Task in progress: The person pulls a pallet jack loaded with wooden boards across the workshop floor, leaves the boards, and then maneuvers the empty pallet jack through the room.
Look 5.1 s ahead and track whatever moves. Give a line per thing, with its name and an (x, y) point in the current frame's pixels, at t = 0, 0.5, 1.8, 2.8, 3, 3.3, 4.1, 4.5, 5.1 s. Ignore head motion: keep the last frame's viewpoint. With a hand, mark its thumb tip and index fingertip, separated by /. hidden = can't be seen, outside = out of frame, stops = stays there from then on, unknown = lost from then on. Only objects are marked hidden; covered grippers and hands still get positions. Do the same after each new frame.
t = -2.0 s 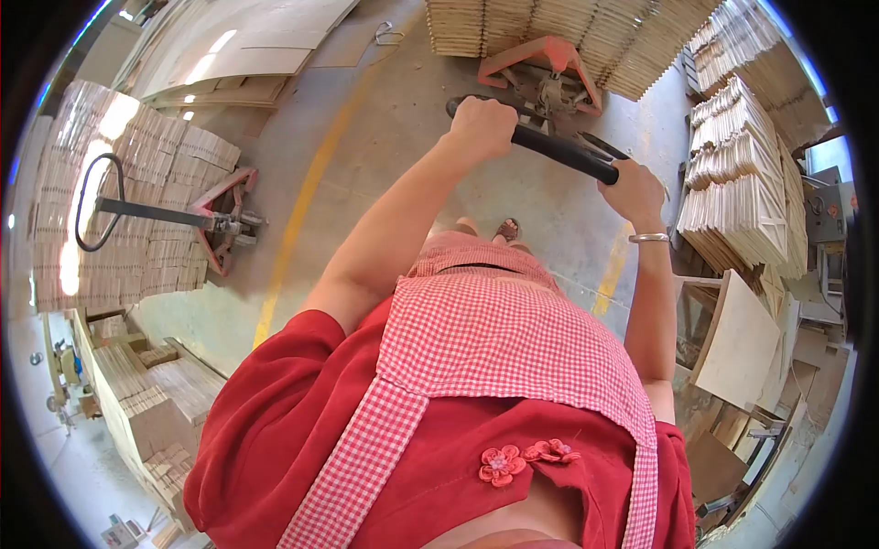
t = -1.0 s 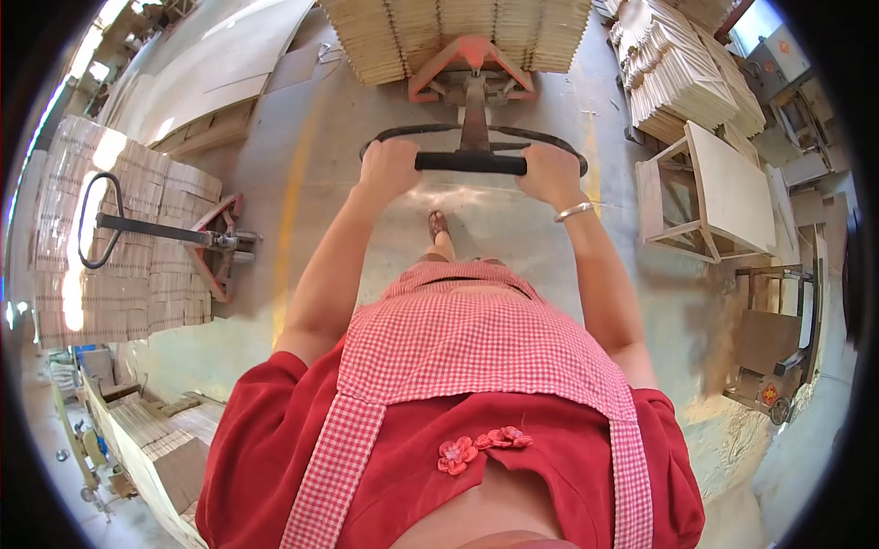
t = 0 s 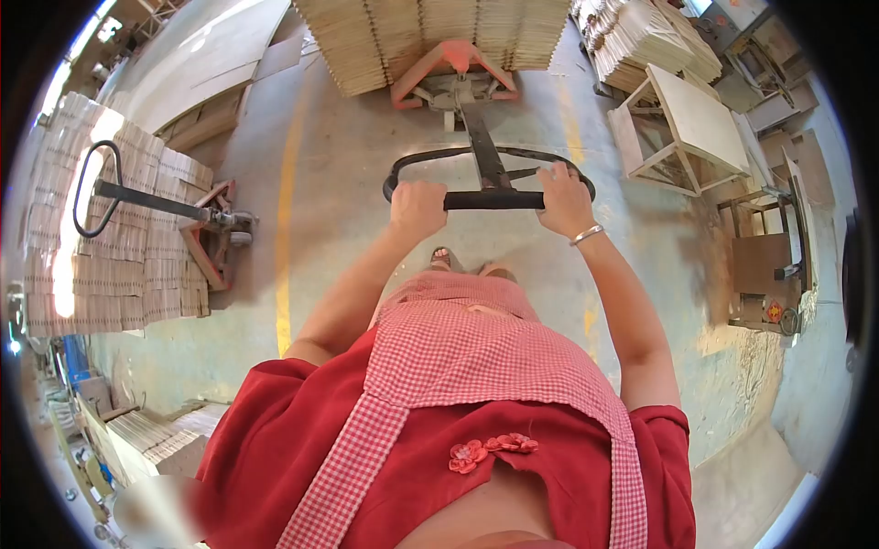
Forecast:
red pallet jack with black handle: (463, 86) (463, 141) (508, 380) (503, 531) (498, 531) (502, 532) outside outside outside
tall stack of wooden boards: (439, 25) (445, 17) (502, 165) (493, 547) (477, 546) outside outside outside outside
left hand: (438, 210)/(435, 205) (432, 276)/(428, 273) (454, 470)/(449, 462) (458, 542)/(455, 536) (440, 541)/(436, 535) outside/(419, 546) outside outside outside
right hand: (542, 197)/(546, 180) (531, 271)/(537, 252) (538, 463)/(548, 451) (535, 538)/(537, 530) (519, 543)/(520, 536) outside/(496, 546) outside outside outside

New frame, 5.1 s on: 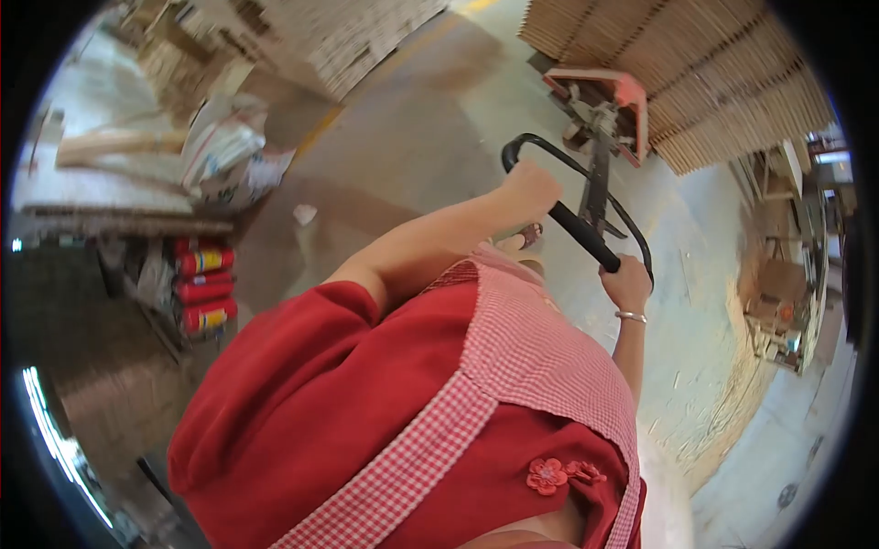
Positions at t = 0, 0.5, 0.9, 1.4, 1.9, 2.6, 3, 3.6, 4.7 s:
red pallet jack with black handle: (606, 118) (546, 141) (531, 155) (507, 171) (505, 179) (482, 232) (463, 268) (420, 329) (357, 410)
tall stack of wooden boards: (687, 71) (602, 55) (590, 64) (604, 88) (539, 114) outside (599, 25) (540, 95) (331, 401)
left hand: (537, 205)/(536, 202) (505, 234)/(505, 232) (518, 255)/(518, 253) (456, 284)/(457, 283) (394, 268)/(393, 261) (409, 301)/(411, 291) (389, 325)/(392, 314) (360, 374)/(363, 365) (311, 427)/(313, 420)
right hand: (606, 268)/(612, 269) (574, 286)/(585, 287) (577, 303)/(587, 302) (532, 336)/(541, 336) (487, 318)/(490, 313) (485, 339)/(493, 333) (466, 357)/(477, 349) (426, 417)/(436, 410) (366, 468)/(375, 463)

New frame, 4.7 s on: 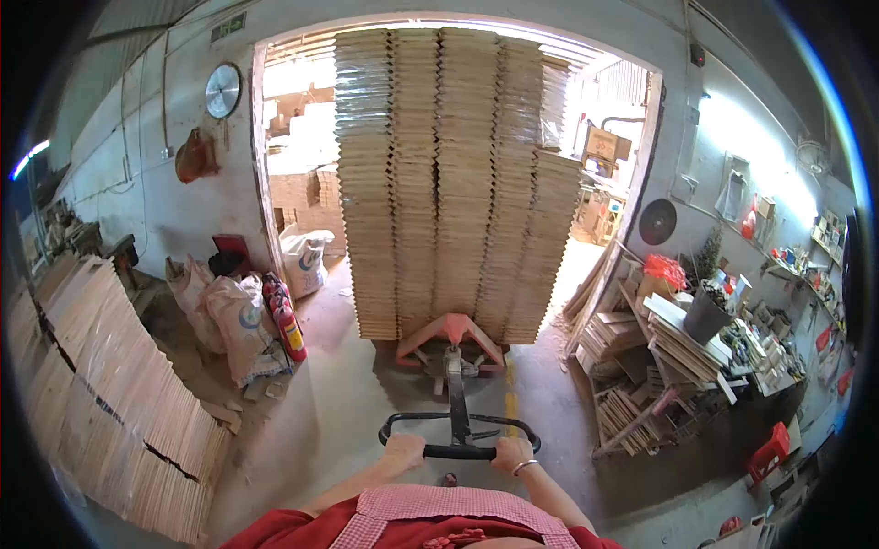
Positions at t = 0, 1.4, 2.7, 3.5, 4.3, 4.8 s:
red pallet jack with black handle: (453, 357) (455, 482) (441, 498) outside outside outside
tall stack of wooden boards: (450, 185) (456, 352) (453, 385) (441, 473) (432, 543) (390, 524)
left hand: (416, 457)/(413, 453) outside outside outside outside outside
right hand: (497, 460)/(501, 454) outside outside outside outside outside

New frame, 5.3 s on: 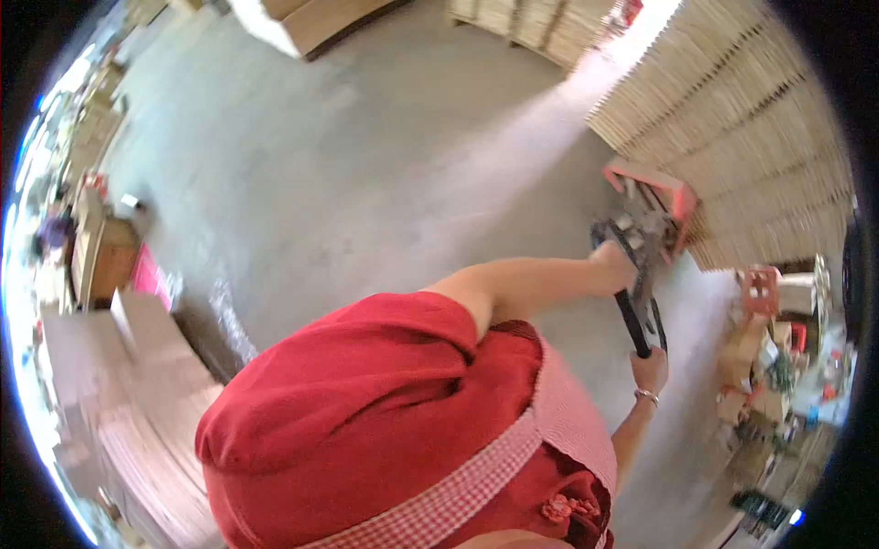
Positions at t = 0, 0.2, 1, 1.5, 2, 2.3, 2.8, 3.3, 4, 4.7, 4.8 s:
red pallet jack with black handle: (654, 222) (647, 231) (657, 194) (738, 185) (733, 273) (687, 353) (612, 415) (611, 381) (587, 339) (590, 353) (591, 355)
tall stack of wooden boards: (735, 144) (727, 137) (737, 120) (764, 116) (801, 134) (842, 250) hidden (750, 29) (676, 184) (644, 154) (648, 143)
left hand: (606, 287)/(607, 285) (610, 295)/(610, 290) (596, 287)/(593, 283) (604, 237)/(611, 223) (580, 262)/(578, 251) (491, 288)/(497, 265) (377, 279)/(388, 252) (312, 286)/(328, 271) (298, 331)/(314, 325) (299, 291)/(312, 278) (301, 280)/(313, 267)
right hand: (634, 352)/(641, 356) (632, 361)/(645, 362) (619, 367)/(629, 372) (657, 355)/(663, 361) (606, 381)/(616, 382) (529, 436)/(540, 435) (406, 458)/(421, 459) (363, 466)/(379, 467) (357, 493)/(373, 491) (344, 460)/(356, 460) (345, 455)/(355, 455)

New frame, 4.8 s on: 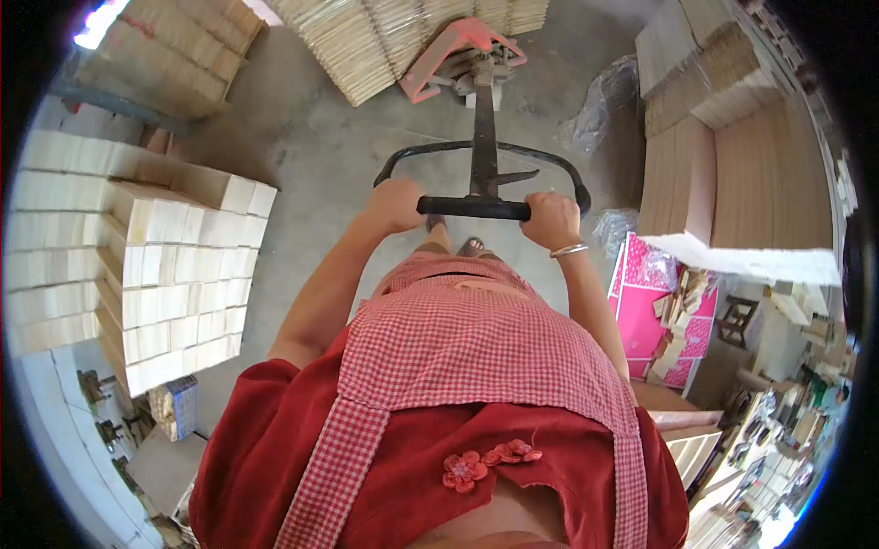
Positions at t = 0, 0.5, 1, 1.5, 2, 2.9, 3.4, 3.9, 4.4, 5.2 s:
red pallet jack with black handle: (482, 69) (491, 91) (496, 129) (491, 167) (481, 201) (452, 276) (443, 313) (438, 339) (443, 354) (515, 476)
tall stack of wooden boards: (398, 30) (415, 28) (460, 28) (464, 52) (441, 117) (379, 209) (420, 220) (401, 232) (376, 179) (484, 484)
left hand: (417, 214)/(412, 207) (426, 243)/(421, 239) (460, 273)/(453, 269) (451, 310)/(447, 301) (433, 342)/(428, 336) (387, 390)/(385, 386) (403, 410)/(406, 403) (418, 419)/(419, 413) (426, 427)/(425, 422) (416, 496)/(416, 489)
right hand: (532, 218)/(534, 214) (534, 258)/(539, 254) (559, 295)/(565, 288) (553, 329)/(558, 321) (536, 365)/(541, 362) (492, 412)/(495, 407) (502, 432)/(507, 429) (512, 439)/(519, 434) (509, 446)/(516, 442) (505, 505)/(508, 500)

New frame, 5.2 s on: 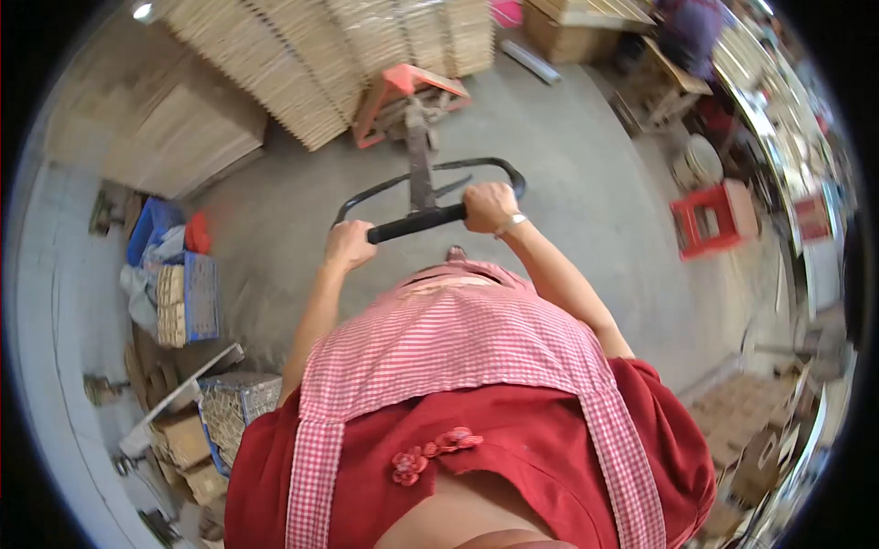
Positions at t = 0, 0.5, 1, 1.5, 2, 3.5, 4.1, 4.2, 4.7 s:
red pallet jack with black handle: (413, 113) (515, 142) (507, 123) (342, 142) (332, 176) (339, 252) (343, 246) (339, 254) (370, 313)
tall stack of wooden boards: (336, 52) (500, 80) (473, 43) (321, 117) (301, 128) (294, 191) (295, 215) (291, 223) (304, 277)
left hand: (371, 243)/(371, 240) (468, 203)/(462, 202) (455, 192)/(449, 189) (338, 193)/(339, 190) (345, 211)/(345, 207) (348, 318)/(349, 315) (333, 326)/(332, 326) (325, 334)/(324, 333) (350, 387)/(347, 384)
right hand: (476, 213)/(477, 211) (518, 188)/(515, 185) (510, 171)/(508, 168) (393, 174)/(394, 171) (397, 193)/(400, 188) (396, 310)/(401, 306) (387, 316)/(388, 314) (378, 324)/(379, 322) (402, 375)/(403, 372)

